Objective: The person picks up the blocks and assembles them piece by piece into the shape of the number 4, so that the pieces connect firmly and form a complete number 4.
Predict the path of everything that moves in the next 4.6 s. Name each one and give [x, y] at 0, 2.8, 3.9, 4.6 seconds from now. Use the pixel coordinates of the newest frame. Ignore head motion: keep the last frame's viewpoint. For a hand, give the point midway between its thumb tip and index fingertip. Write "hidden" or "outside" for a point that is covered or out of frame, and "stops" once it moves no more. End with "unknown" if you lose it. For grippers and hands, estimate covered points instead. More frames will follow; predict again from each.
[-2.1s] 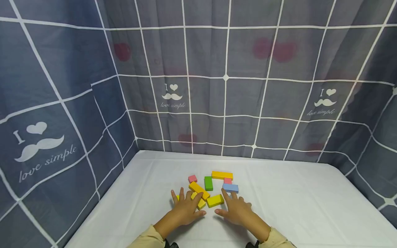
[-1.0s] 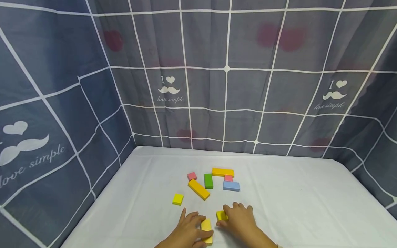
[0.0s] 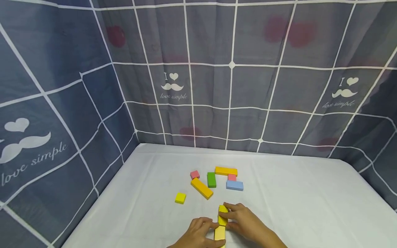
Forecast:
bright yellow rectangular block: [223, 215] [220, 232] stops
right hand: [220, 225] [221, 239] [221, 236] [227, 181]

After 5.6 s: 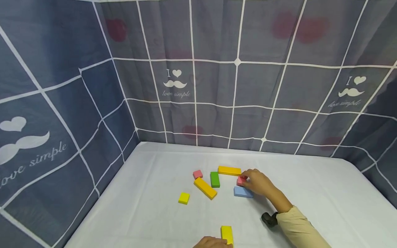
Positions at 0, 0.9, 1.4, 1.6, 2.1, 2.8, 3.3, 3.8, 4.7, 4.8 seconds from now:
pink square block: [241, 181] [229, 212] [226, 217] stops
right hand: [241, 183] [228, 214] [225, 222] stops

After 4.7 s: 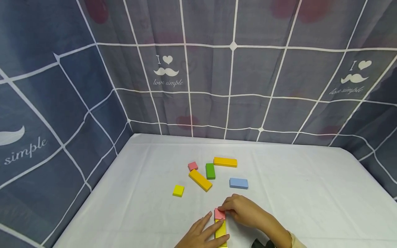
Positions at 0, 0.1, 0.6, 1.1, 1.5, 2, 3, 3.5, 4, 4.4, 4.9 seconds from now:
light blue rectangular block: [239, 183] [239, 183] [239, 183] [239, 183] [239, 183] [239, 183] [239, 183] [239, 183] [239, 184] [239, 189] [238, 206]
right hand: [222, 215] [222, 215] [222, 215] [223, 216] [222, 216] [222, 216] [223, 213] [238, 190] [240, 190] [241, 197] [240, 215]

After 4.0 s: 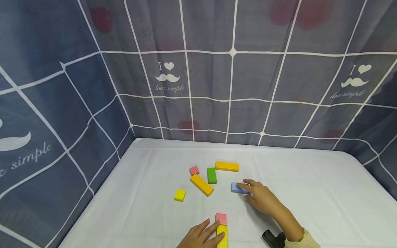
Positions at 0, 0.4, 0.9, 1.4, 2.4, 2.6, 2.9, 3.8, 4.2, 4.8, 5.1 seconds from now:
light blue rectangular block: [240, 188] [241, 193] [239, 210] [237, 218] stops
right hand: [241, 195] [243, 201] [242, 219] [240, 227] [238, 227] [238, 228] [238, 227] [238, 228] [238, 228] [234, 222] [232, 203]

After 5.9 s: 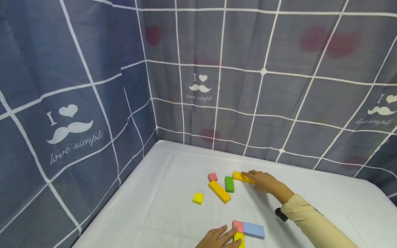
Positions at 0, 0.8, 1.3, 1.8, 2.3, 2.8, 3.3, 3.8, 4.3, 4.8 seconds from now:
long orange-yellow block: [244, 178] [238, 184] [237, 185] [237, 185] [242, 190] [240, 202] [240, 204] stops
right hand: [250, 182] [241, 193] [235, 184] [235, 190] [240, 195] [237, 207] [237, 209] stops

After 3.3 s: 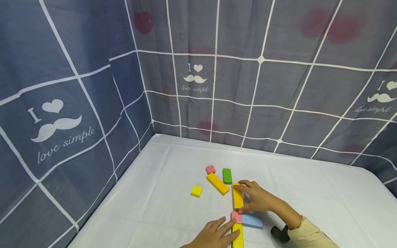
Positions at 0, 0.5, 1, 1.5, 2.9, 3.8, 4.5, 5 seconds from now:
left hand: outside outside outside outside outside outside outside [240, 246]
right hand: [235, 202] [235, 201] [234, 202] [237, 203] [237, 230] [237, 231] unknown

